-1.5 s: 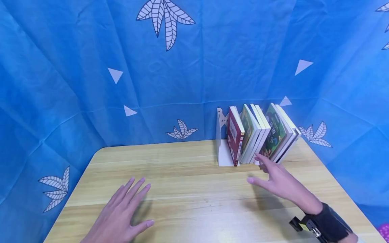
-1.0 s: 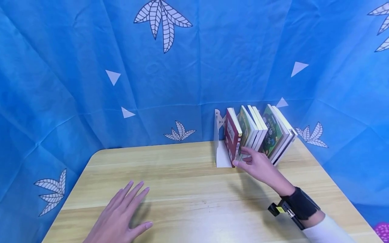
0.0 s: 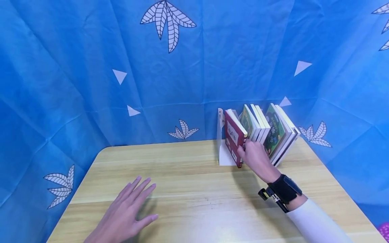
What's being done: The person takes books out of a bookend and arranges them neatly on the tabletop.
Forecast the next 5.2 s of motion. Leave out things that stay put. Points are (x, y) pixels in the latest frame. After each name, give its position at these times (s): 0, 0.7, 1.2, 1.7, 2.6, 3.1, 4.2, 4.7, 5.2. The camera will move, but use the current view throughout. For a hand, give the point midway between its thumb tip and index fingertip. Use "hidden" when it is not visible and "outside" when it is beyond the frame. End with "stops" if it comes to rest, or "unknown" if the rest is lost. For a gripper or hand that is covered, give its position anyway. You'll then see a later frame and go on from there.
red book: (235, 138) (240, 149) (243, 164) (225, 179) (208, 175) (193, 161) (203, 157) stops
left hand: (151, 201) (169, 190) (180, 185) (195, 183) (188, 176) (177, 159) (188, 156) (187, 164) (187, 166)
right hand: (237, 146) (250, 153) (258, 164) (239, 179) (239, 181) (254, 180) (267, 179) stops

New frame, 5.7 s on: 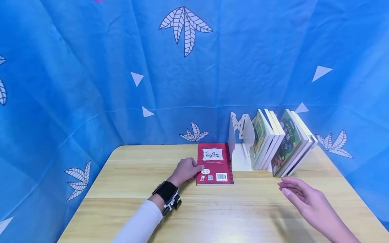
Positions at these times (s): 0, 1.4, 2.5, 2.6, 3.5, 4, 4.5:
green and yellow book: (261, 138) (261, 138) (260, 138) (260, 138) (260, 141) (272, 142) (280, 153)
left hand: (196, 169) (180, 203) (172, 210) (172, 211) (176, 209) (181, 199) (186, 197)
right hand: (279, 185) (266, 152) (258, 147) (255, 149) (265, 150) (283, 149) (297, 157)

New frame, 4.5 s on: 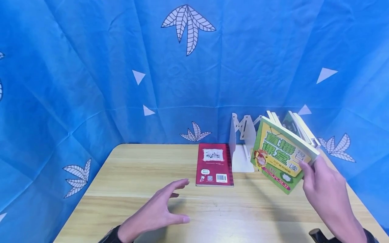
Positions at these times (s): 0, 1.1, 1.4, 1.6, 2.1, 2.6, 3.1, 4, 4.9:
green and yellow book: (282, 155) (229, 200) (228, 200) (227, 199) (216, 189) (194, 166) (180, 156) (180, 160) (181, 162)
left hand: (185, 198) (207, 195) (207, 195) (206, 194) (195, 180) (175, 162) (163, 151) (165, 154) (166, 161)
right hand: (299, 160) (244, 190) (241, 191) (241, 190) (242, 192) (246, 192) (244, 195) (248, 198) (248, 199)

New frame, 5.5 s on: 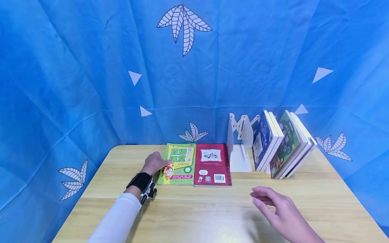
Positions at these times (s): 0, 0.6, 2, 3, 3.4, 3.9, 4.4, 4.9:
pink and white book: (277, 141) (277, 141) (277, 141) (276, 140) (275, 140) (275, 141) (276, 145) (275, 152)
left hand: (161, 162) (165, 158) (172, 176) (168, 183) (169, 184) (169, 186) (169, 187) (173, 187)
right hand: (248, 195) (263, 172) (272, 146) (269, 147) (270, 147) (271, 151) (275, 156) (279, 160)

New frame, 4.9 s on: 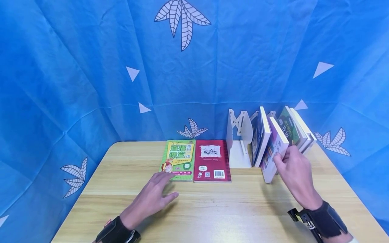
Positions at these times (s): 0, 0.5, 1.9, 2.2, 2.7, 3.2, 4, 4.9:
pink and white book: (274, 149) (279, 159) (257, 183) (243, 190) (225, 198) (218, 197) (194, 181) (154, 172)
left hand: (172, 184) (176, 184) (188, 184) (196, 184) (208, 193) (205, 193) (181, 178) (144, 168)
right hand: (278, 157) (287, 164) (275, 171) (262, 179) (246, 189) (238, 184) (233, 176) (264, 149)

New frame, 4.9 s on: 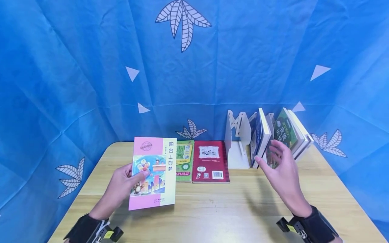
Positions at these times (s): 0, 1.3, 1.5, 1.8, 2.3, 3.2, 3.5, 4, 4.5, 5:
pink and white book: (153, 172) (136, 161) (138, 160) (141, 159) (144, 159) stops
left hand: (143, 168) (126, 154) (130, 153) (133, 151) (136, 154) (135, 159) (133, 155) (135, 159) (135, 155) (145, 158)
right hand: (262, 149) (260, 140) (260, 140) (260, 140) (258, 141) (258, 142) (259, 147) (260, 148) (261, 147) (264, 150)

